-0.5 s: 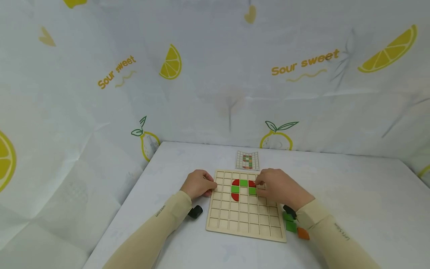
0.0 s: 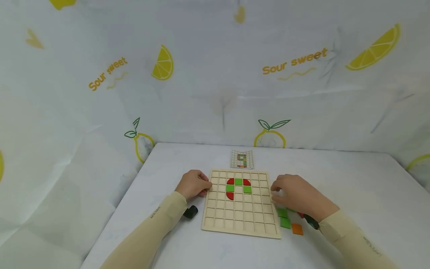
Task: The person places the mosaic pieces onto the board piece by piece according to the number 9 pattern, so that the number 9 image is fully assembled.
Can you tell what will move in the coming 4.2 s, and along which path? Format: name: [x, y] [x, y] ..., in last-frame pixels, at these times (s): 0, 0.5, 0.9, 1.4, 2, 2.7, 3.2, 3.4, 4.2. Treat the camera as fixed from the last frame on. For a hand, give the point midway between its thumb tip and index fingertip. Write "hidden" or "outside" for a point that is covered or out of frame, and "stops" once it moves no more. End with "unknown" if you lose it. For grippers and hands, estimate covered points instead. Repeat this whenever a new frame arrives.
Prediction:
green square tile: hidden [292, 207] [292, 206] [284, 201] [254, 194] [240, 195] stops
right hand: [277, 198] [299, 210] [298, 212] [290, 206] [261, 196] [246, 197] stops

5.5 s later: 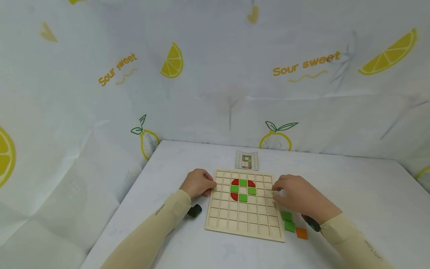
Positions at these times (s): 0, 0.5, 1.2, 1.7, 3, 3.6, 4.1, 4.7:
orange square tile: [305, 200] [305, 200] [305, 200] [305, 199] [261, 193] [252, 198] stops
right hand: [278, 197] [310, 202] [313, 204] [313, 204] [266, 197] [259, 202] stops

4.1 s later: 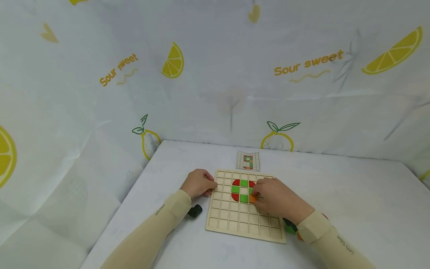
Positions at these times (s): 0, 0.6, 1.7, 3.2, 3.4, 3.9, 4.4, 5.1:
green square tile: [288, 218] [288, 218] [288, 218] [278, 204] [270, 203] [255, 206] stops
right hand: [259, 202] [260, 202] [299, 220] [285, 209] [278, 207] [262, 210] stops

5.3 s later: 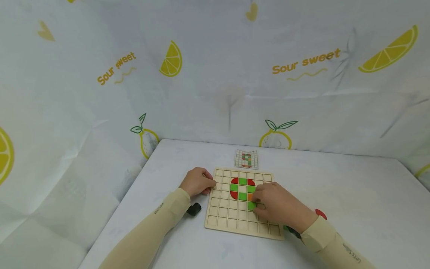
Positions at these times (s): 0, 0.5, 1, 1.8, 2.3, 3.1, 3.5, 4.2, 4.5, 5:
green square tile: hidden hidden hidden [289, 225] [289, 224] [267, 210] [253, 210] [253, 213] stops
right hand: [259, 209] [259, 209] [260, 209] [295, 229] [295, 230] [273, 214] [259, 214] [258, 218] stops

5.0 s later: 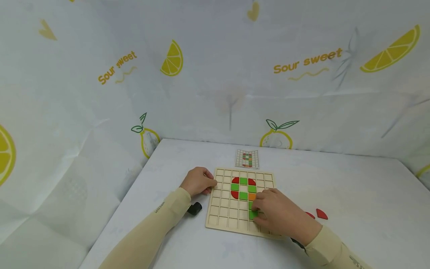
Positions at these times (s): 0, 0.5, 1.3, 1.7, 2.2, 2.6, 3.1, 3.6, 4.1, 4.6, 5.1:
red quarter-circle tile: [322, 214] [322, 214] [323, 215] [324, 215] [339, 221] [345, 224] [347, 224] [329, 215] [290, 208] [263, 215] [253, 221]
right hand: [260, 219] [262, 216] [323, 222] [325, 221] [344, 228] [351, 230] [351, 230] [333, 220] [294, 214] [267, 220] [260, 226]

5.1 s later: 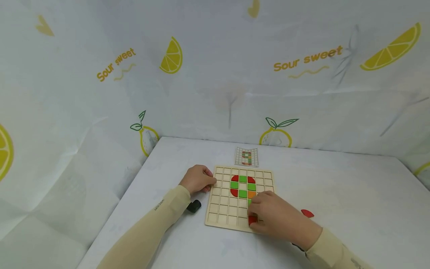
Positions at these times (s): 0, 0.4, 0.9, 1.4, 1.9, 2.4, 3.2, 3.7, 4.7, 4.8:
orange square tile: [301, 229] [301, 229] [301, 229] [301, 229] [301, 229] [301, 229] [301, 228] [295, 224] [249, 214] [246, 216]
right hand: [259, 225] [259, 226] [259, 226] [259, 223] [290, 216] [318, 221] [311, 235] [301, 231] [254, 219] [252, 222]

